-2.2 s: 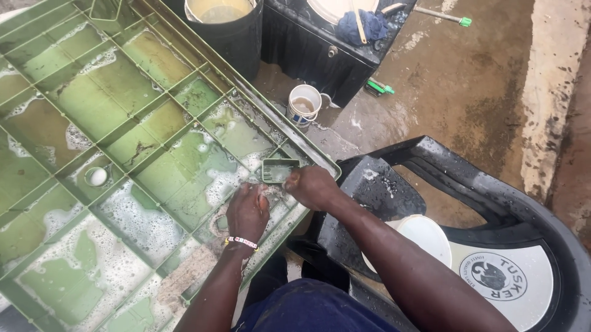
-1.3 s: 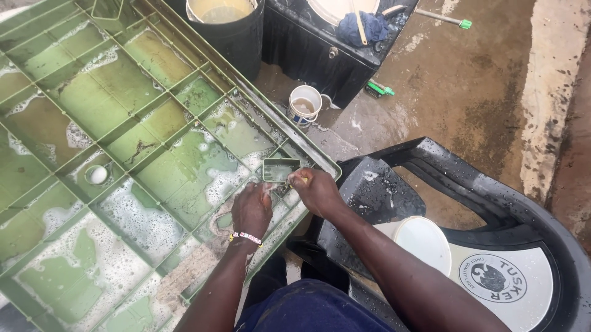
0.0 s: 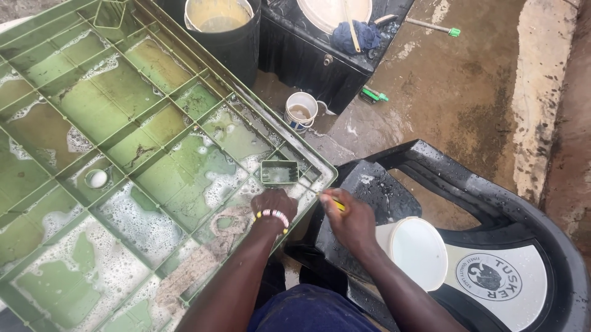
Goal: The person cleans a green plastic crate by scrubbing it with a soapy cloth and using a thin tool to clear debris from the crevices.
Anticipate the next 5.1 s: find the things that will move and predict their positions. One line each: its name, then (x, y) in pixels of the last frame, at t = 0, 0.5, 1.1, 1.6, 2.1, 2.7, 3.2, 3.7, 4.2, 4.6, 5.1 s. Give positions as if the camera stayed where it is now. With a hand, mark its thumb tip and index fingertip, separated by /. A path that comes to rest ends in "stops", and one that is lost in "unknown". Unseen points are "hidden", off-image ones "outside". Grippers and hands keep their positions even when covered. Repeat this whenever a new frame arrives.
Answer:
soapy beige cloth: (211, 251) (208, 254) (235, 210) (212, 257) (223, 231) (210, 253) (214, 247) (223, 230) (222, 239) (195, 211) (174, 197)
yellow-handled screwdriver: (327, 198) (333, 220) (280, 216) (292, 214) (245, 215) (150, 276) (153, 274) (173, 275) (177, 274) (166, 270) (174, 260)
left hand: (291, 204)/(284, 207) (280, 197)/(289, 188) (232, 239)/(238, 229) (272, 207)/(268, 200) (217, 238)/(222, 232) (158, 279)/(172, 270) (155, 277)/(170, 273) (176, 280)/(185, 273) (180, 278)/(190, 276) (168, 276)/(169, 268) (178, 277)/(170, 271)
right hand: (324, 200)/(325, 195) (335, 221)/(332, 219) (286, 222)/(285, 210) (299, 221)/(296, 205) (258, 228)/(253, 213) (231, 233)/(227, 215) (244, 211)/(248, 211) (233, 223)/(246, 197) (241, 217)/(237, 199) (205, 187)/(205, 203) (169, 181)/(154, 176)

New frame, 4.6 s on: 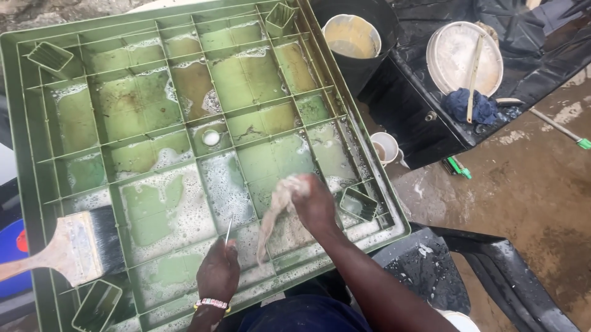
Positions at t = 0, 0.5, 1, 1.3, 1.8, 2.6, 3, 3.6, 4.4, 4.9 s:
soapy beige cloth: (279, 201) (256, 178) (252, 164) (280, 167) (289, 183) (258, 200) (289, 176) (265, 163) (246, 158) (244, 153)
yellow-handled screwdriver: (227, 238) (233, 232) stops
right hand: (296, 185)/(290, 198) (259, 163)/(249, 153) (255, 164)/(244, 159) (293, 155)/(292, 150) (290, 148)/(297, 152) (274, 199)/(262, 192) (265, 183)/(265, 192) (284, 192)/(264, 176) (245, 159)/(245, 147) (244, 149)/(248, 150)

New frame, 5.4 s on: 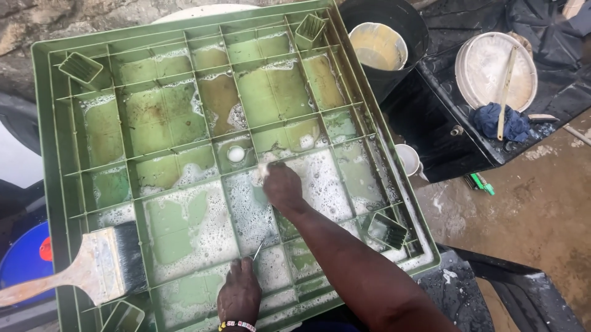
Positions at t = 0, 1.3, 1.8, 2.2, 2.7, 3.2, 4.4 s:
soapy beige cloth: (265, 168) (269, 168) (273, 171) (286, 224) (288, 210) (285, 213) (314, 171)
right hand: (275, 177)/(267, 169) (264, 171)/(275, 164) (267, 171)/(275, 165) (283, 226)/(280, 227) (307, 224)/(282, 228) (297, 230)/(290, 233) (310, 183)/(315, 163)

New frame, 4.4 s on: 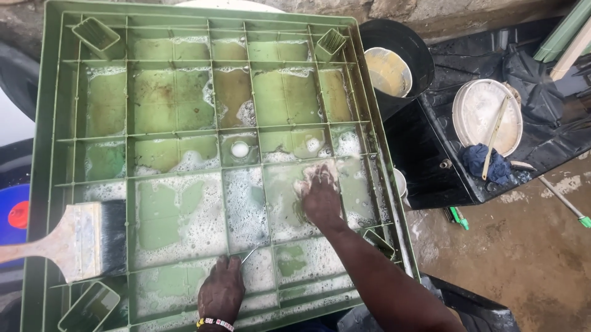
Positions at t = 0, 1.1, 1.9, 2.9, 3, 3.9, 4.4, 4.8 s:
soapy beige cloth: (312, 180) (298, 186) (308, 189) (304, 196) (310, 200) (306, 202) (310, 196) (311, 210)
left hand: (232, 277)/(235, 260) (236, 270)/(235, 264) (235, 271)/(236, 265) (234, 273)/(236, 263) (240, 269)/(238, 261) stops
right hand: (306, 191)/(314, 173) (287, 184)/(303, 177) (317, 193)/(323, 184) (321, 196)/(323, 197) (326, 209)/(333, 191) (323, 215)/(329, 199) (328, 184)/(325, 173) (338, 224)/(336, 216)

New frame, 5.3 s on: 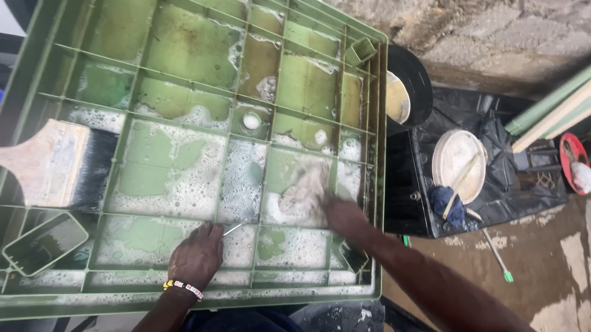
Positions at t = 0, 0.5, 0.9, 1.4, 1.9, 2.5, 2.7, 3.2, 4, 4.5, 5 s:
soapy beige cloth: (305, 192) (308, 183) (309, 185) (312, 195) (312, 195) (312, 191) (312, 191) (306, 195) (309, 178) (304, 193) (298, 189)
right hand: (319, 203)/(322, 200) (329, 178)/(327, 172) (336, 179)/(332, 179) (324, 217)/(331, 224) (331, 222)/(335, 223) (324, 218)/(329, 222) (318, 216)/(327, 224) (311, 215)/(318, 218) (330, 179)/(320, 176) (286, 217)/(286, 225) (293, 206)/(293, 203)

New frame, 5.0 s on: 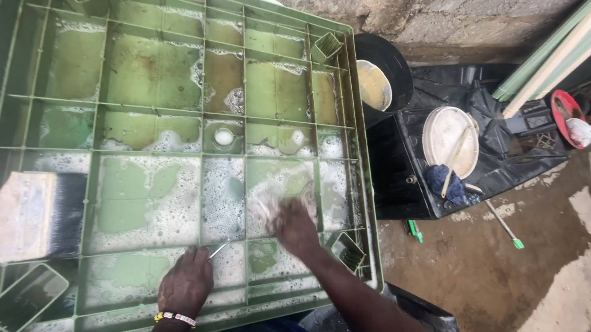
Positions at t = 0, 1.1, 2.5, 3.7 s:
soapy beige cloth: (282, 196) (276, 192) (216, 189) (211, 204)
yellow-handled screwdriver: (217, 251) (217, 248) (200, 236) (207, 241)
left hand: (209, 261)/(207, 254) (209, 259)/(207, 248) (197, 249)/(194, 244) (202, 253)/(199, 253)
right hand: (278, 213)/(279, 210) (268, 183)/(265, 183) (221, 205)/(211, 186) (221, 209)/(219, 222)

